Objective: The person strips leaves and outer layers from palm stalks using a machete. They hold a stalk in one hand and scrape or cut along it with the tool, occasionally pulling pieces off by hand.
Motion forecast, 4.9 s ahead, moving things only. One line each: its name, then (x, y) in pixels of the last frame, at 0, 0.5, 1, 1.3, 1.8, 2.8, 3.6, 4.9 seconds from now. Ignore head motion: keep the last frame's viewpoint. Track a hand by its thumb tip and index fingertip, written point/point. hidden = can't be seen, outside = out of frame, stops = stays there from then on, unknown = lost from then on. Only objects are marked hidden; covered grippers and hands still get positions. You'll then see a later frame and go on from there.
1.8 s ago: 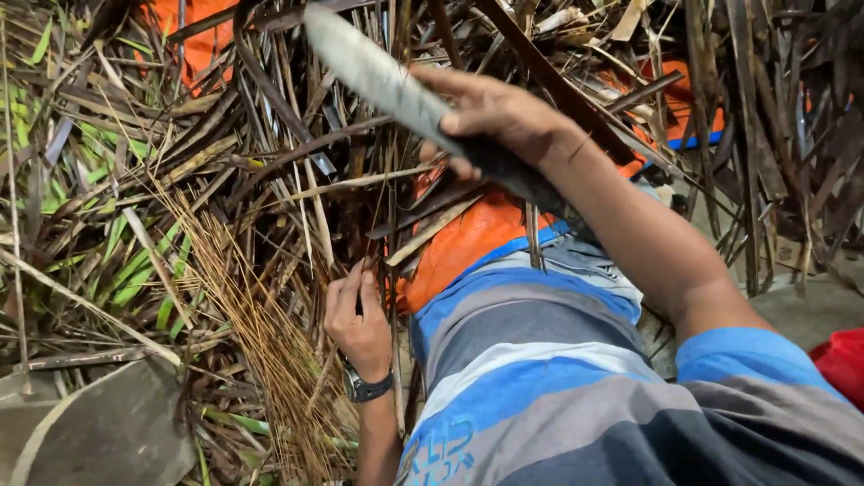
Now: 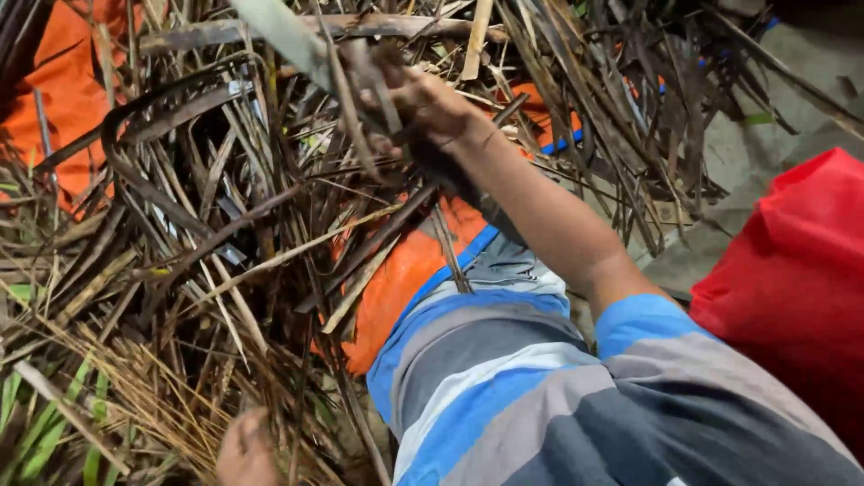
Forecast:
machete: (385, 121) (421, 135) (349, 259) (351, 223) (374, 158) (433, 140) (358, 218) (382, 153)
dark brown palm leaflet with thin midrib: (331, 203) (323, 225) (328, 263) (329, 226) (336, 219) (328, 237) (339, 246) hidden
left hand: (252, 411)/(265, 411) (213, 448)/(217, 440) (305, 309)/(330, 309) (306, 325)/(331, 334) (311, 373)/(324, 381) (246, 441)/(262, 434) (321, 378)/(340, 394) outside
right hand: (375, 106)/(349, 80) (377, 93)/(354, 70) (334, 262)/(302, 252) (340, 225)/(301, 206) (348, 148)/(316, 123) (387, 91)/(375, 88) (353, 221)/(303, 188) (368, 148)/(324, 95)

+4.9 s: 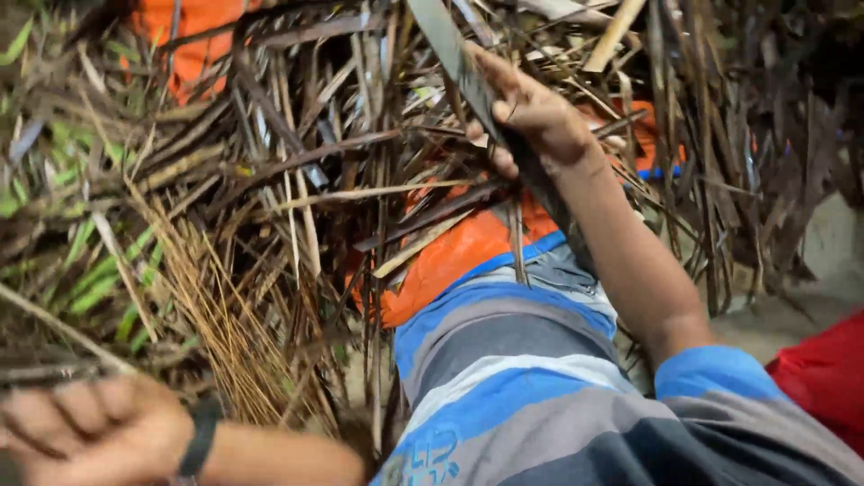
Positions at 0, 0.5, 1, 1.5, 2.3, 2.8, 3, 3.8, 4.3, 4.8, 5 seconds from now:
machete: (502, 128) (471, 218) (465, 204) (462, 208) (488, 182) (470, 203) (464, 207) (458, 225) (462, 225) (462, 229) (463, 236)
dark brown palm leaflet with thin midrib: hidden (243, 187) (397, 216) (406, 200) (443, 211) (454, 170) (451, 171) (439, 176) (439, 187) (417, 230) (420, 231)
left hand: (29, 438)/(4, 428) (37, 275)/(22, 264) (327, 240)/(325, 232) (367, 256)/(361, 259) (384, 297)/(388, 292) (456, 220)/(446, 216) (436, 223)/(440, 227) (415, 243)/(415, 254) (421, 244)/(428, 259) (408, 253)/(414, 238) (414, 248)/(423, 253)
right hand: (495, 119)/(468, 54) (468, 215)/(428, 187) (463, 201)/(418, 156) (454, 214)/(416, 189) (469, 152)/(458, 181) (449, 178)/(466, 213) (449, 213)/(446, 224) (452, 219)/(422, 185) (456, 215)/(425, 186) (461, 223)/(422, 189) (454, 233)/(415, 203)

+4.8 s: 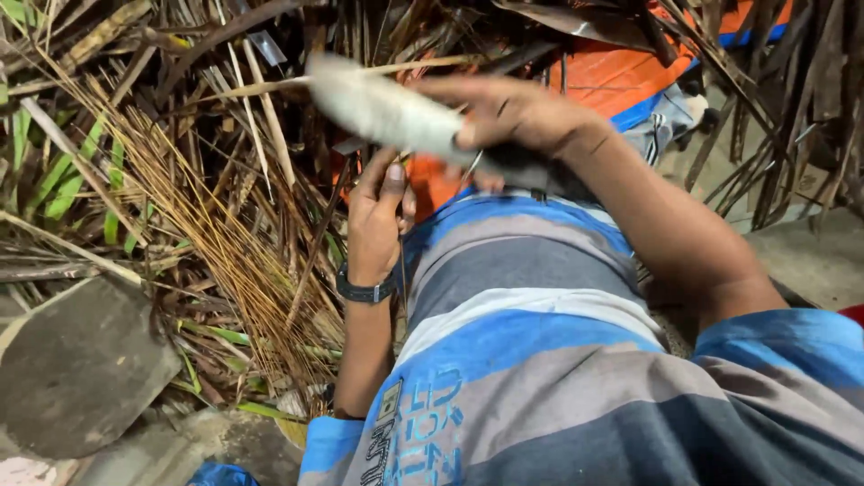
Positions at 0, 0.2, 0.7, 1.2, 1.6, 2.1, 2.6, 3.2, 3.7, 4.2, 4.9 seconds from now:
machete: (466, 146) (467, 156) (549, 89) (523, 91) (507, 106) (520, 140) (528, 116) (513, 142) stops
dark brown palm leaflet with thin midrib: (408, 142) (411, 142) (402, 117) (410, 115) (426, 139) (426, 158) (415, 154) (401, 149) (402, 150) (388, 156) hidden
left hand: (399, 170)/(406, 148) (406, 164)/(419, 168) (396, 188)/(405, 159) (372, 191)/(377, 168) (372, 182)/(387, 173) (392, 179)/(409, 168) (417, 187)/(445, 167) (352, 187)/(362, 175) (356, 188)/(360, 175) (352, 172)/(361, 161) (458, 125)/(497, 139)
right hand: (463, 140)/(412, 82) (454, 153)/(403, 103) (509, 41)/(482, 42) (488, 65)/(449, 3) (478, 99)/(452, 33) (485, 154)/(448, 150) (509, 142)/(500, 130) (461, 119)/(453, 114) (463, 113)/(456, 109) (427, 187)/(414, 172) (630, 56)/outside

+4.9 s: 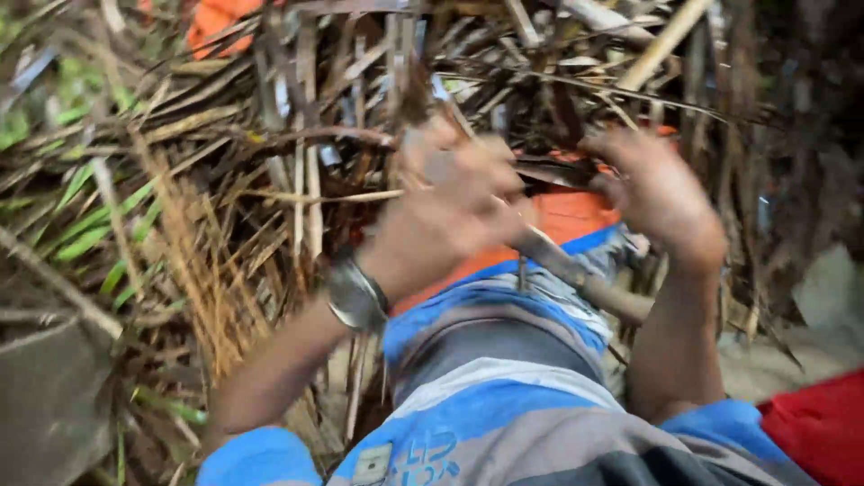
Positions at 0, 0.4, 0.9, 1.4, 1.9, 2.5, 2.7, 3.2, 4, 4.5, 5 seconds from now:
machete: (533, 246) (533, 246) (533, 246) (533, 246) (533, 246) (533, 246) (533, 246) (533, 246) (533, 246) (533, 246) (496, 220)
yellow-brown palm leaflet: hidden hidden hidden (834, 97) (715, 80) (645, 61) (573, 32) (357, 74) (385, 54) (382, 49) (377, 40)
left hand: (496, 192)/(523, 201) (393, 139)/(391, 94) (431, 199)/(426, 162) (451, 200)/(450, 164) (698, 112)/(675, 120) (651, 125)/(659, 121) (546, 123)/(561, 113) (389, 214)/(402, 200) (398, 218)/(408, 203) (399, 232)/(412, 235) (389, 224)/(406, 226)
right hand: (602, 182)/(590, 145) (742, 125)/(748, 108) (741, 94)/(747, 81) (834, 56)/(848, 74) (724, 160)/(724, 131) (745, 129)/(756, 108) (698, 122)/(716, 101) (577, 116)/(613, 68) (600, 112)/(626, 93) (726, 123)/(744, 92) (469, 213)/(480, 189)

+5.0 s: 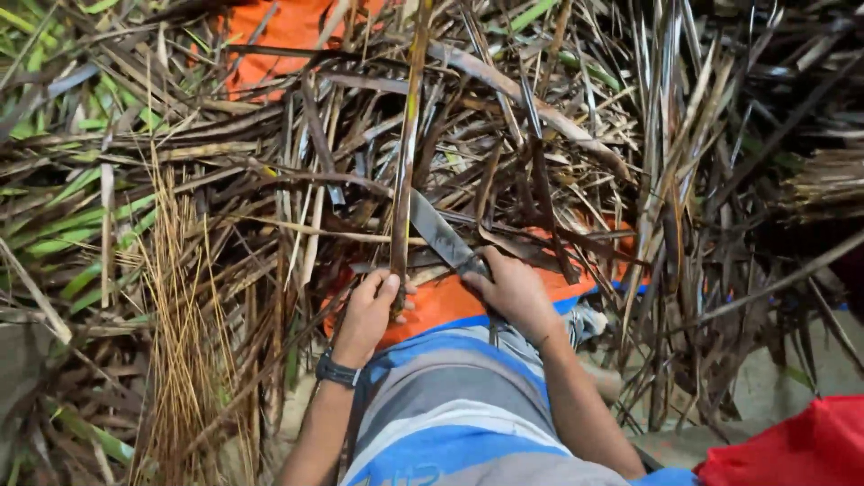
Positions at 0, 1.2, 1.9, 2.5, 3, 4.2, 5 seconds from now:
machete: (489, 286) (456, 301) (456, 302) (491, 221) (485, 197) (455, 257) (500, 240)
yellow-brown palm leaflet: (410, 121) (486, 110) (463, 112) (492, 118) (476, 142) (438, 209) (469, 197)
left hand: (393, 276)/(407, 281) (429, 286)/(443, 277) (407, 278)/(408, 279) (412, 293)/(421, 310) (378, 292)/(388, 306) (397, 287)/(401, 289) (378, 300)/(385, 286)
right hand: (465, 277)/(476, 257) (427, 276)/(416, 273) (436, 282)/(423, 270) (470, 193)/(464, 182) (478, 170)/(471, 147) (434, 243)/(419, 213) (484, 203)/(478, 197)

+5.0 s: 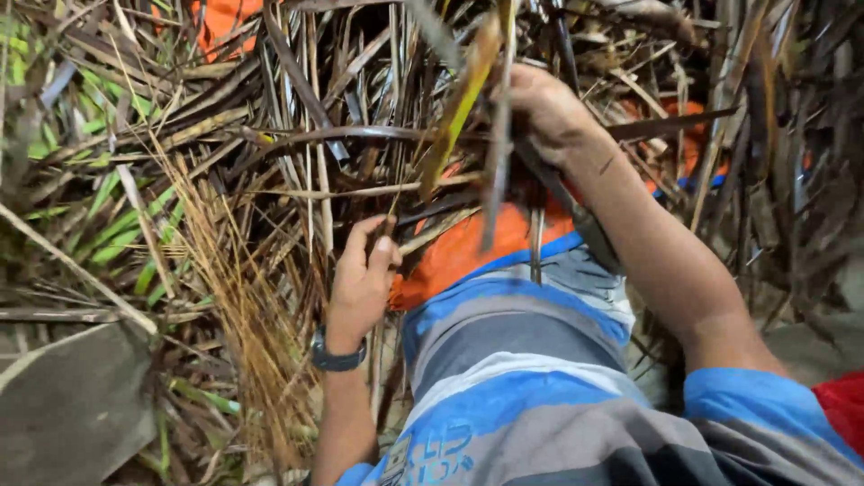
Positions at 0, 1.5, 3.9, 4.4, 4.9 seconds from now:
machete: (513, 142) (449, 192) hidden (553, 107) (493, 147)
yellow-brown palm leaflet: (466, 94) (439, 97) (441, 175) (432, 170) (434, 171)
left hand: (384, 239)/(392, 221) (374, 221)/(387, 212) (226, 335)/(239, 341) (285, 297)/(299, 285) (346, 280)/(362, 282)
right hand: (488, 98)/(480, 91) (446, 188)/(417, 159) unknown

